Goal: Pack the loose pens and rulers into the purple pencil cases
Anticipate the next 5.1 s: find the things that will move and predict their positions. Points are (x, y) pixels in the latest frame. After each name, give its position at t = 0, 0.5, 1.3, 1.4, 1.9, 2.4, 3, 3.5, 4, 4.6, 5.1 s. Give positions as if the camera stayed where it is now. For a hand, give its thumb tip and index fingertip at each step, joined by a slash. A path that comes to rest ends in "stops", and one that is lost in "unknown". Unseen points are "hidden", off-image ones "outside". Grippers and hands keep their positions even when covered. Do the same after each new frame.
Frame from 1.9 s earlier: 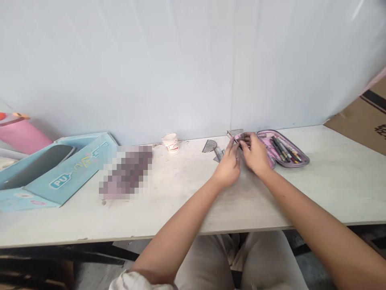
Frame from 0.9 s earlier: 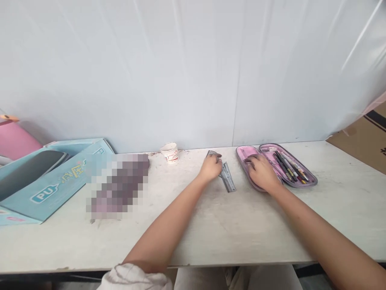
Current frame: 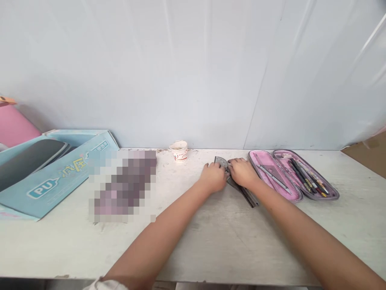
purple pencil case: (293, 175) (293, 175) (293, 175) (293, 175) (293, 175) (293, 175) (293, 175) (293, 175) (293, 175) (293, 175) (280, 180)
gray protractor: (221, 164) (207, 166) (273, 169) (279, 169) (275, 175) (275, 175) hidden hidden hidden hidden hidden
gray straight ruler: (247, 193) (259, 177) (259, 177) (259, 177) (244, 177) (224, 176) (277, 156) (282, 168) (280, 176) hidden hidden
small gray set square: (239, 178) (239, 178) (239, 178) (239, 178) (239, 178) (239, 178) (239, 178) (237, 184) (235, 188) (277, 175) (280, 195)
left hand: (228, 173)/(225, 169) (208, 164)/(201, 158) (261, 164)/(260, 159) (252, 162)/(252, 158) (242, 189)/(243, 184) (238, 195)/(236, 186) (277, 181)/(279, 166) (243, 170)/(244, 165) (227, 193)/(231, 185) (257, 185)/(266, 174) (269, 204)/(275, 198)
right hand: (230, 167)/(229, 165) (208, 180)/(211, 168) (283, 179)/(277, 177) (284, 179)/(277, 177) (258, 185)/(252, 181) (241, 184)/(235, 179) (282, 172)/(273, 158) (278, 172)/(272, 172) (246, 194)/(243, 190) (287, 173)/(285, 169) (311, 175)/(310, 179)

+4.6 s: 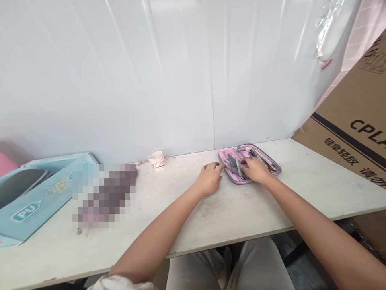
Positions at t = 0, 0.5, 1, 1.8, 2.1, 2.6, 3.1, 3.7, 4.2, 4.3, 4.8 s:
purple pencil case: (249, 163) (241, 171) (240, 164) (214, 161) (203, 166) (214, 176) (214, 178) (211, 180) (210, 180) (211, 179) (250, 155)
small gray set square: (236, 167) (239, 182) hidden hidden hidden hidden hidden hidden hidden hidden hidden
left hand: (219, 177)/(226, 167) (229, 190)/(233, 185) (249, 180)/(244, 160) (219, 147)/(210, 153) (210, 153)/(200, 157) (235, 171)/(220, 166) (237, 173)/(221, 167) (227, 169)/(226, 168) (178, 183)/(184, 188) (178, 179)/(186, 185) (253, 121)/(252, 130)
right hand: (243, 163)/(243, 161) (263, 162)/(266, 166) (260, 148)/(252, 154) (240, 171)/(239, 163) (222, 172)/(218, 174) (252, 169)/(249, 173) (244, 160)/(249, 172) (226, 161)/(222, 158) (220, 167)/(220, 167) (220, 166)/(220, 166) (253, 142)/(256, 131)

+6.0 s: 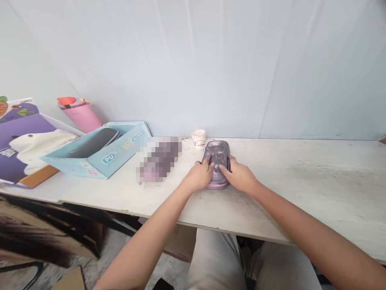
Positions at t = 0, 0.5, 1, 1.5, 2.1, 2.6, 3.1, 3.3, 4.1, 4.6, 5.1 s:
purple pencil case: (216, 164) (194, 158) (195, 152) stops
purple pencil case: (159, 160) (155, 161) (156, 166) (187, 170) (290, 118) (266, 137) (282, 149) (289, 152) (303, 147) (270, 141) (243, 147)
bunch of pens and rulers: hidden hidden hidden hidden hidden hidden hidden (287, 170) (306, 159) (254, 151) (230, 166)
left hand: (213, 169)/(213, 164) (181, 151)/(180, 147) (155, 154)/(155, 166) (186, 164)/(187, 159) (276, 105)/(263, 119) (248, 134)/(264, 131) unknown
right hand: (221, 165)/(227, 158) (195, 155)/(201, 154) (164, 180)/(167, 176) (208, 142)/(197, 143) (359, 103)/(338, 110) (285, 177)/(275, 177) (292, 150)/(289, 141) (307, 151)/(300, 146) (340, 154)/(332, 135) (272, 139)/(264, 126) (237, 147)/(237, 137)

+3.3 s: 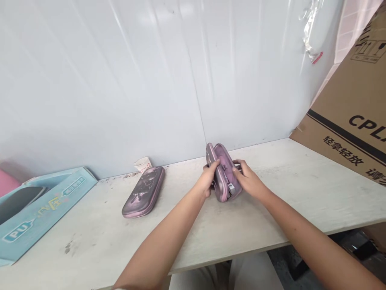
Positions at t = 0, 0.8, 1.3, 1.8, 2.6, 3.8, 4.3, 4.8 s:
purple pencil case: (223, 172) (233, 164) (201, 167) (183, 178) (208, 169) (203, 157) (175, 161) (181, 161)
bunch of pens and rulers: (230, 187) (244, 170) (197, 176) (172, 198) (170, 194) stops
left hand: (220, 160)/(218, 165) (245, 158)/(240, 146) (200, 162)/(199, 151) (183, 183)/(185, 174) (212, 185)/(214, 186) (188, 151)/(200, 153) unknown
right hand: (234, 169)/(232, 163) (256, 165)/(250, 150) (205, 165)/(199, 153) (181, 178)/(183, 167) (213, 167)/(212, 160) (230, 153)/(217, 158) (191, 182)/(193, 192) (197, 189)/(197, 198)

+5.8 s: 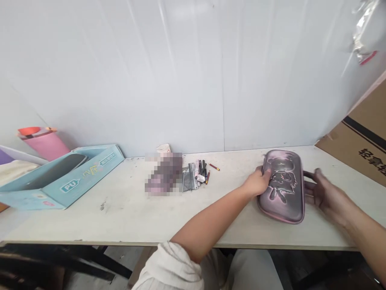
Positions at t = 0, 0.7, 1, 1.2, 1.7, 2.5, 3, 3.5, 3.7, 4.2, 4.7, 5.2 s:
purple pencil case: (282, 185) (218, 170) (214, 167) stops
bunch of pens and rulers: (195, 175) (195, 175) (195, 175) (195, 175) (188, 178) (189, 171) stops
pink highlighter: (197, 168) (190, 160) (186, 157) (177, 158) (188, 166) (174, 181) stops
left hand: (272, 170)/(268, 170) (195, 159)/(191, 160) (190, 153)/(189, 153) (171, 146)/(182, 152) (185, 154)/(184, 154) (193, 161)/(197, 161) (201, 175)/(204, 174) (198, 178)/(201, 182) (201, 180)/(204, 182) stops
right hand: (308, 170)/(293, 171) (221, 165)/(224, 161) (194, 169)/(199, 170) (184, 174)/(190, 179) (191, 194)/(198, 194) (196, 162)/(201, 163) (213, 169)/(217, 177) (210, 175)/(209, 173) (213, 173)/(214, 177) stops

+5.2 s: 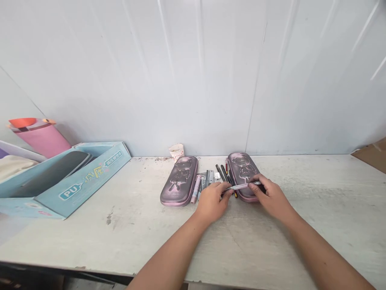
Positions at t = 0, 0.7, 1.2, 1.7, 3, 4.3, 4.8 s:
pink highlighter: (195, 188) (195, 188) (195, 188) (195, 188) (195, 188) hidden (212, 170)
white pen: (241, 186) (241, 184) (246, 179) (250, 177) (237, 183) hidden hidden
left hand: (231, 191)/(233, 190) (229, 189)/(231, 189) (225, 185)/(226, 184) (218, 177)/(222, 175) (224, 185)/(229, 180) (206, 173)/(207, 172) (199, 161)/(201, 162)
right hand: (251, 184)/(249, 185) (252, 183)/(249, 181) (256, 181)/(255, 178) (255, 181)/(253, 177) (251, 185)/(249, 185) (192, 202)/(190, 184) (224, 183)/(225, 181)

